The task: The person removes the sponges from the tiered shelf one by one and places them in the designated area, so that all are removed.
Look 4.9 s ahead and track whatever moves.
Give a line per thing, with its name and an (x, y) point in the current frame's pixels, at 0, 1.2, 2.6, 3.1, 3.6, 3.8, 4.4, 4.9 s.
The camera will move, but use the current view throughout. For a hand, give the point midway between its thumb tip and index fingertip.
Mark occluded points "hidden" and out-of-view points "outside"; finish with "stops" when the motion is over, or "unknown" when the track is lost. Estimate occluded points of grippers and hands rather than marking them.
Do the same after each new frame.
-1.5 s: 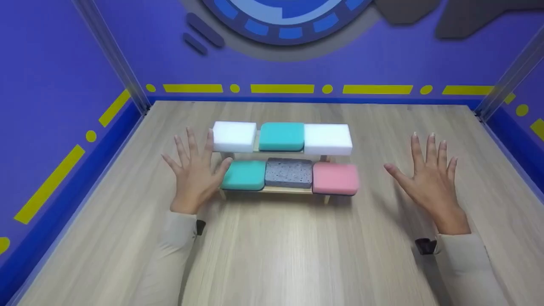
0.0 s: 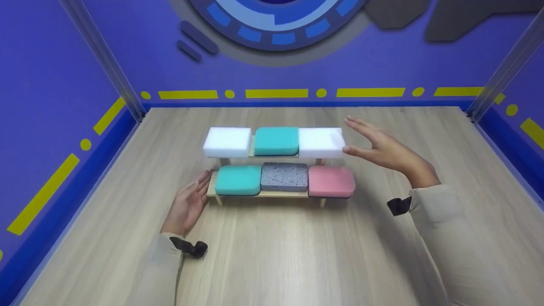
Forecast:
white sponge: (322, 142) (322, 142) (337, 140) (346, 140) (357, 138) (362, 139) (365, 146) (365, 152)

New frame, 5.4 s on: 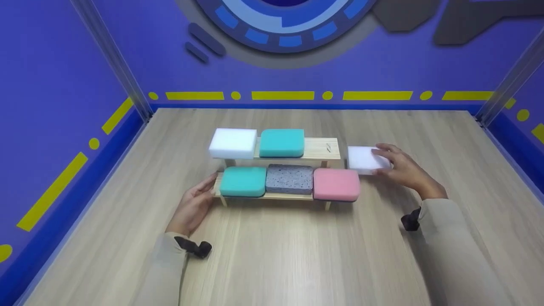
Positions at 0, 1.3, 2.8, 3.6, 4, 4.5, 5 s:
right hand: (376, 164) (373, 170) (359, 143) (332, 138) (318, 138) (301, 142) unknown

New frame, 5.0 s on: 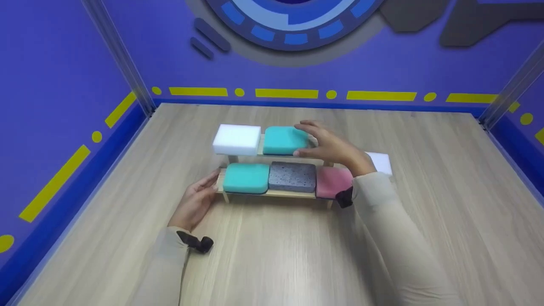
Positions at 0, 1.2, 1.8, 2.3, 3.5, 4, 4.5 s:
teal sponge: (286, 140) (287, 139) (295, 137) (308, 134) (348, 136) (359, 138) (369, 140)

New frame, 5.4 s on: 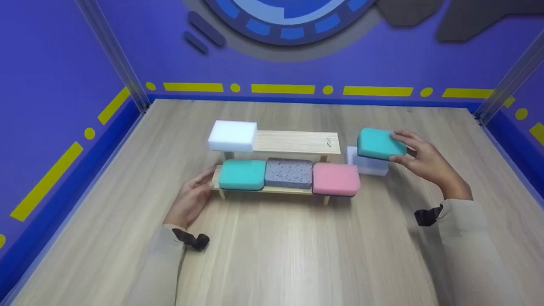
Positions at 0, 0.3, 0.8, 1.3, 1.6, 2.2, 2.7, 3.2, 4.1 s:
teal sponge: (382, 144) (390, 146) (399, 149) (407, 153) (409, 154) (411, 157) (409, 160) stops
right hand: (392, 150) (399, 153) (408, 155) (417, 159) (419, 160) (422, 163) (418, 166) (417, 167) (415, 169)

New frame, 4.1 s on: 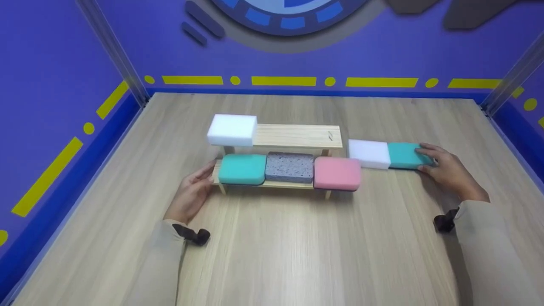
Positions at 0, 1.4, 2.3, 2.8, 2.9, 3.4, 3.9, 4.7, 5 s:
right hand: (418, 162) (408, 150) (373, 133) (350, 122) (345, 121) (314, 120) (287, 122) (256, 128) (249, 132)

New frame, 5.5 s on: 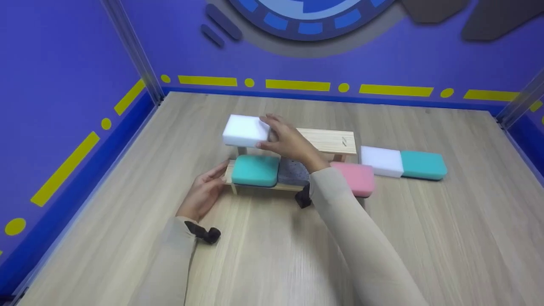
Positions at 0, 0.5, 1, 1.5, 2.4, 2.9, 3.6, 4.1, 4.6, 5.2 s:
white sponge: (246, 130) (249, 130) (257, 127) (266, 125) (290, 126) (303, 126) (325, 128) (340, 131) (351, 135) (365, 138)
right hand: (262, 134) (265, 137) (272, 134) (282, 133) (307, 132) (322, 133) (343, 136) (357, 140) (368, 143) (382, 147)

